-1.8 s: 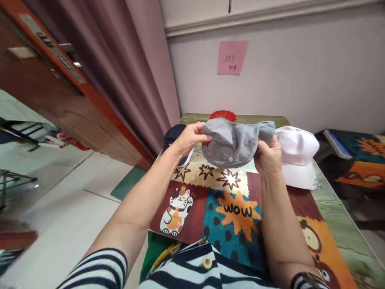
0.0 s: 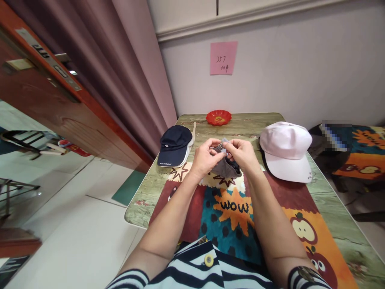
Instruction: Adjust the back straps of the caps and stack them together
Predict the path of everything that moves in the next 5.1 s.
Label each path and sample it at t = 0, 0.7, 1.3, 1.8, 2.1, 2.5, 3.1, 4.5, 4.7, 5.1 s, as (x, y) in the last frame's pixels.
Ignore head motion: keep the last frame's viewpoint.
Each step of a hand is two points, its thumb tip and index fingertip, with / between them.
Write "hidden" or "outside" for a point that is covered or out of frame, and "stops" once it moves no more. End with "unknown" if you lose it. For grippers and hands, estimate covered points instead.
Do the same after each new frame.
left hand: (225, 154)/(222, 146) (217, 149)/(214, 144) (219, 150)/(215, 145) (220, 152)/(217, 146) (219, 155)/(218, 148) (218, 156)/(218, 149) (216, 155)/(210, 146) (218, 153)/(212, 154) (215, 146)/(211, 149) (212, 153)/(212, 151)
right hand: (222, 143)/(226, 151) (219, 142)/(220, 144) (219, 147)/(224, 152) (219, 150)/(222, 155) (219, 150)/(222, 155) (217, 149)/(221, 154) (214, 153)/(212, 147) (214, 159)/(213, 155) (213, 155)/(214, 154) (217, 152)/(219, 150)

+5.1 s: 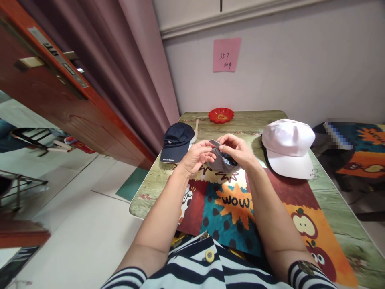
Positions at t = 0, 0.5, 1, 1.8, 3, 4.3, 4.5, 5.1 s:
left hand: (214, 148)/(214, 146) (221, 151)/(219, 149) (222, 150)/(219, 149) (224, 149)/(220, 146) (228, 151)/(224, 146) (227, 153)/(223, 148) (224, 152)/(221, 146) (220, 150)/(219, 146)
right hand: (219, 147)/(221, 145) (220, 144)/(219, 142) (224, 138)/(225, 143) (223, 145)/(227, 148) (225, 144)/(229, 147) (226, 145)/(228, 147) (226, 149)/(226, 144) (217, 151)/(217, 146)

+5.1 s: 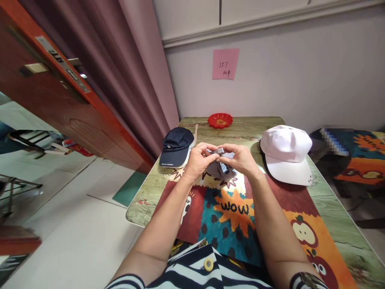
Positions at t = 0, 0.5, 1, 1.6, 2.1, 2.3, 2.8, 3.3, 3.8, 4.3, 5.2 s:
gray baseball cap with white lettering: (221, 168) (221, 168) (221, 167) (220, 166) (219, 164) (216, 162) (213, 160) (214, 168) (214, 152) (211, 168) (216, 161)
left hand: (219, 156)/(218, 152) (219, 156)/(214, 153) (214, 158)/(213, 156) (210, 155)/(209, 150) (218, 153)/(213, 158) (215, 156)/(210, 158) (214, 154)/(210, 159) (195, 183)/(209, 165) (198, 149)/(205, 150) (180, 139)/(206, 136) (190, 139)/(204, 136)
right hand: (217, 157)/(216, 152) (217, 157)/(217, 151) (217, 156)/(218, 151) (218, 154)/(219, 150) (218, 158)/(222, 162) (216, 157)/(222, 164) (214, 153)/(218, 162) (235, 180)/(225, 159) (228, 148)/(231, 156) (251, 140)/(230, 138) (261, 141)/(239, 133)

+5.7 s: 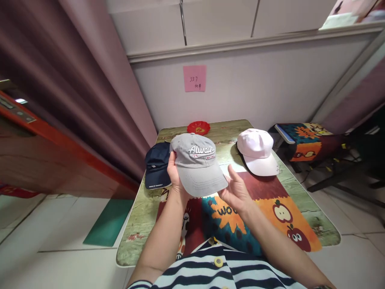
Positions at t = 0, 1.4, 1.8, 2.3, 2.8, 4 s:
gray baseball cap with white lettering: (197, 163) (262, 134) (259, 147) (260, 147) (259, 146) (260, 150)
left hand: (174, 151)/(185, 143) (215, 188)/(217, 187) (215, 189)/(216, 188) (214, 189)/(216, 188) (214, 189)/(216, 188) (170, 164)/(171, 163)
right hand: (226, 165)/(215, 163) (279, 145)/(278, 143) (274, 157)/(278, 159) (278, 158)/(280, 158) (257, 153)/(280, 148) (207, 164)/(207, 163)

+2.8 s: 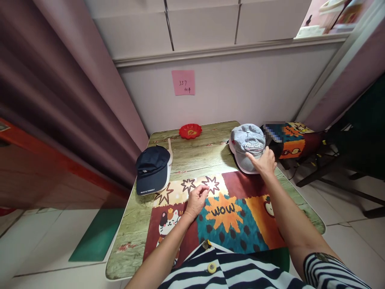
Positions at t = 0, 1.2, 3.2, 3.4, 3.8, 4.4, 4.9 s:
navy baseball cap: (153, 169) (152, 167) (184, 165) (196, 173) (204, 144) (204, 177) (206, 176)
left hand: (207, 191)/(210, 190) (162, 169)/(163, 168) (171, 149)/(170, 152) (183, 155)/(181, 158) (189, 162)/(187, 161) (191, 177)/(191, 178) (199, 172)/(193, 172)
right hand: (247, 154)/(268, 147) (200, 166)/(199, 166) (207, 154)/(198, 157) (206, 154)/(204, 152) (214, 155)/(216, 144) (205, 169)/(206, 168) (208, 162)/(211, 161)

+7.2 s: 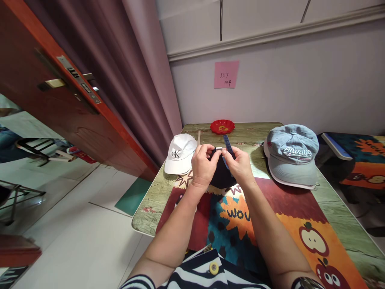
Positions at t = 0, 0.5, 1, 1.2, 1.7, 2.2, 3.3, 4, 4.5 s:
left hand: (218, 151)/(215, 150) (213, 147)/(210, 148) (217, 147)/(214, 148) (220, 148)/(217, 150) (221, 149)/(217, 150) (221, 149)/(217, 150) (218, 154)/(214, 155) (215, 158)/(215, 152) (214, 158)/(212, 157)
right hand: (222, 150)/(221, 154) (239, 141)/(231, 143) (229, 147)/(227, 152) (231, 146)/(229, 152) (228, 146)/(227, 152) (226, 150)/(226, 156) (219, 158)/(218, 154) (218, 161)/(215, 156) (223, 162)/(222, 164)

